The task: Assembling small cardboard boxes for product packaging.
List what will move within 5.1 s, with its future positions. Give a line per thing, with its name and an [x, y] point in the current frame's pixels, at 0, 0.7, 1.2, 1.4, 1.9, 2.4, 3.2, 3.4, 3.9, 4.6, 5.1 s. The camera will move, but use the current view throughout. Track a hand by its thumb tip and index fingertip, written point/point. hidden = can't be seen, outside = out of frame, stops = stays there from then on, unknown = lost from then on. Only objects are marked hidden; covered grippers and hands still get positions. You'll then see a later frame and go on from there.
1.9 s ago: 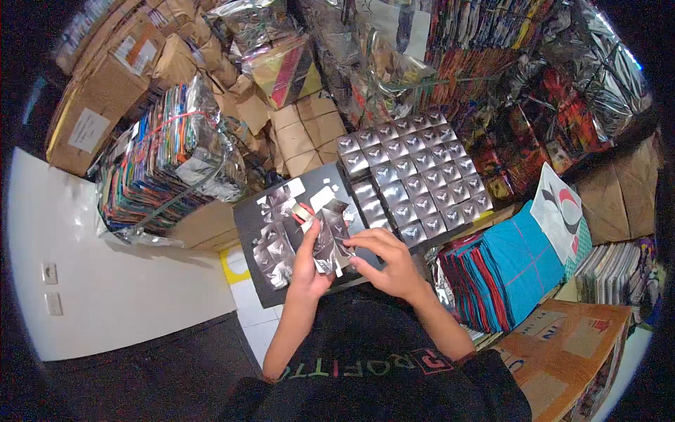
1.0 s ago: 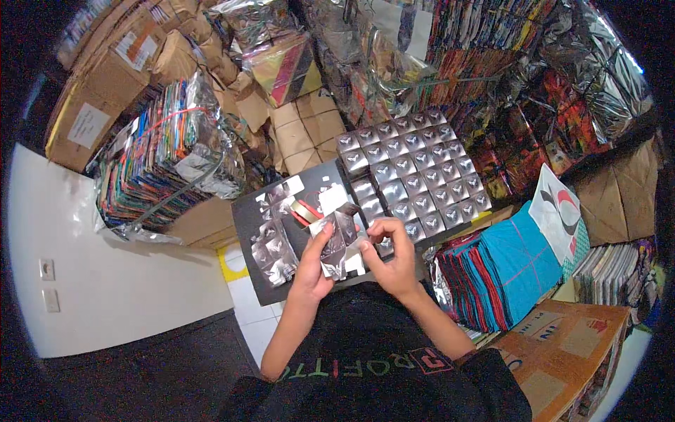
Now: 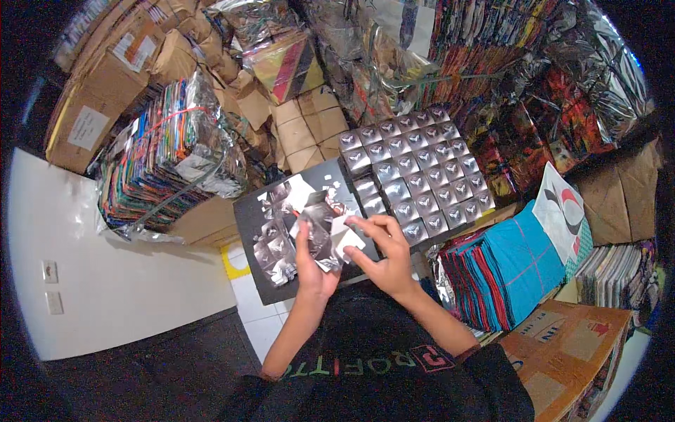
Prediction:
silver printed folding cardboard box: [326, 234] [326, 231] [322, 242] [330, 242] [348, 239] [366, 225] [368, 227] [376, 221] [397, 221] [370, 217] [359, 224]
left hand: [301, 224]/[326, 212] [277, 220]/[318, 206] [321, 229]/[336, 221] [335, 235]/[345, 227] [353, 233]/[363, 223] [337, 218]/[362, 212] [356, 226]/[358, 220] [365, 223]/[369, 220] [388, 227]/[386, 219] [339, 215]/[357, 208] [359, 230]/[349, 213]
right hand: [351, 248]/[358, 227] [362, 244]/[361, 231] [358, 254]/[354, 241] [363, 245]/[364, 234] [378, 249]/[374, 235] [386, 236]/[393, 222] [398, 229]/[403, 219] [407, 225]/[413, 212] [427, 224]/[430, 216] [403, 211]/[403, 203] [387, 230]/[387, 224]

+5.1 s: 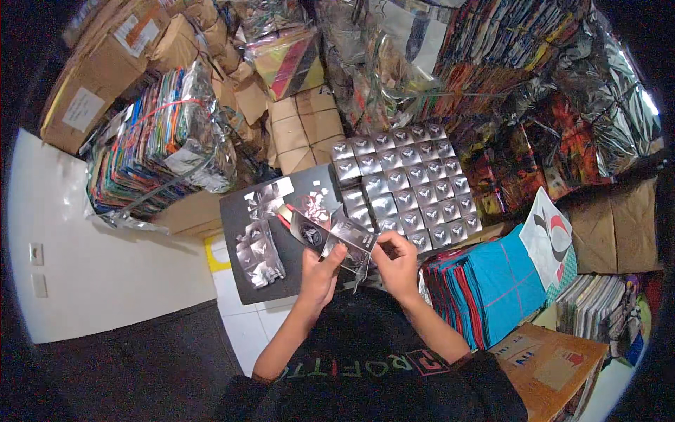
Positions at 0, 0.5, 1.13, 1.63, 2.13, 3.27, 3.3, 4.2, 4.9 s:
silver printed folding cardboard box: [343, 238] [335, 253] [340, 273] [340, 273] [346, 273] [355, 275] [356, 273] [350, 264] [358, 263]
left hand: [342, 246]/[335, 225] [347, 262]/[329, 235] [348, 286]/[340, 257] [347, 288]/[341, 261] [324, 244]/[330, 252] [347, 265]/[343, 244] [349, 270]/[343, 240] [338, 257]/[338, 228] [346, 267]/[336, 225]
right hand: [371, 247]/[371, 240] [368, 251]/[372, 224] [347, 262]/[345, 245] [350, 257]/[347, 244] [349, 257]/[348, 243] [364, 248]/[364, 244] [368, 245]/[366, 242] [368, 281]/[360, 263] [387, 245]/[384, 235]

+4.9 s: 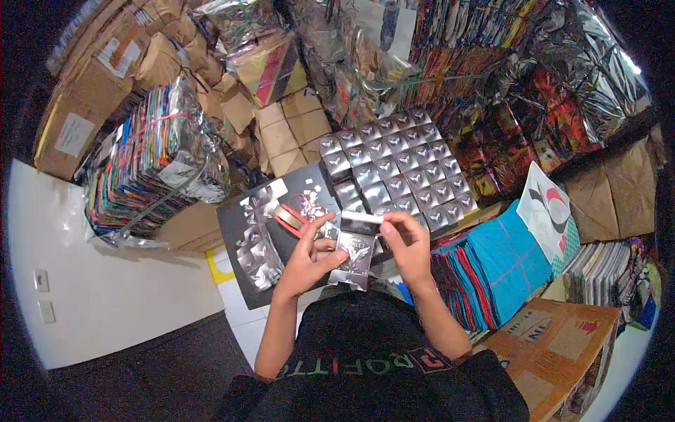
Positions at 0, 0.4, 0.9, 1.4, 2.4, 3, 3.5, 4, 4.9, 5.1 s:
silver printed folding cardboard box: [355, 251] [356, 242] [353, 234] [350, 237] [351, 237] [352, 251] [347, 251] [339, 242] [332, 240] [333, 240]
left hand: [344, 257]/[330, 216] [345, 261]/[330, 224] [340, 258]/[315, 209] [334, 256]/[325, 228] [327, 260]/[337, 253] [327, 252]/[319, 232] [317, 251]/[337, 240] [330, 253]/[338, 230] [317, 248]/[329, 229] [318, 249]/[330, 230]
right hand: [381, 230]/[377, 220] [387, 225]/[380, 210] [377, 237]/[378, 226] [375, 241]/[375, 230] [385, 237]/[378, 225] [371, 239]/[370, 224] [376, 242]/[369, 234] [362, 242]/[372, 218] [362, 251]/[356, 226] [362, 255]/[357, 232]

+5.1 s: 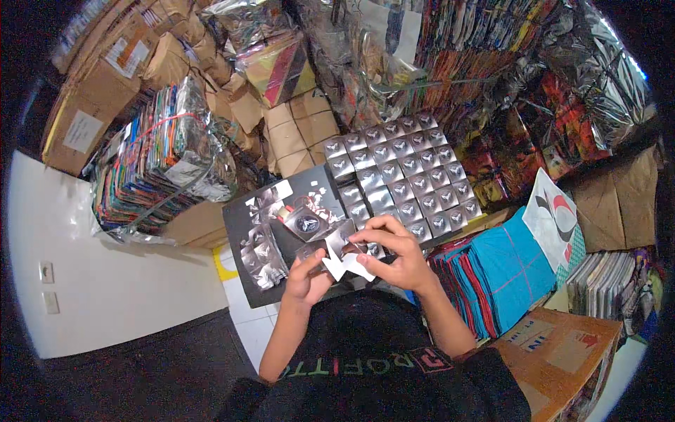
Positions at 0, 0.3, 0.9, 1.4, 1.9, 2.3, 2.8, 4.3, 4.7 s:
silver printed folding cardboard box: [333, 244] [334, 244] [339, 250] [324, 241] [319, 240] [317, 243] [315, 247] [324, 259] [327, 249]
left hand: [319, 253]/[332, 234] [319, 253]/[332, 233] [324, 261]/[338, 238] [323, 259]/[332, 239] [324, 261]/[320, 228] [322, 267]/[321, 229] [296, 255]/[307, 226] [313, 276]/[327, 238] [332, 266]/[338, 250]
right hand: [361, 260]/[357, 237] [368, 257]/[361, 242] [363, 258]/[368, 223] [362, 257]/[357, 237] [360, 259]/[361, 250] [352, 259]/[363, 228] [352, 294]/[350, 245] [349, 284]/[362, 244] [351, 270]/[359, 226]

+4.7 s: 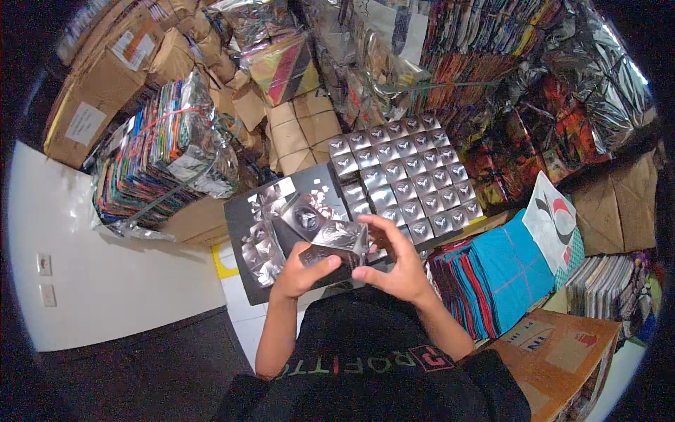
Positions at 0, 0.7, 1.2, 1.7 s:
silver printed folding cardboard box: [331, 245] [347, 229] [346, 232] [353, 248]
left hand: [336, 262]/[342, 246] [324, 233]/[327, 221] [335, 238]/[336, 218] [343, 248]/[349, 226]
right hand: [355, 266]/[364, 222] [376, 233]/[355, 220] [359, 245]/[355, 227] [364, 251]/[352, 232]

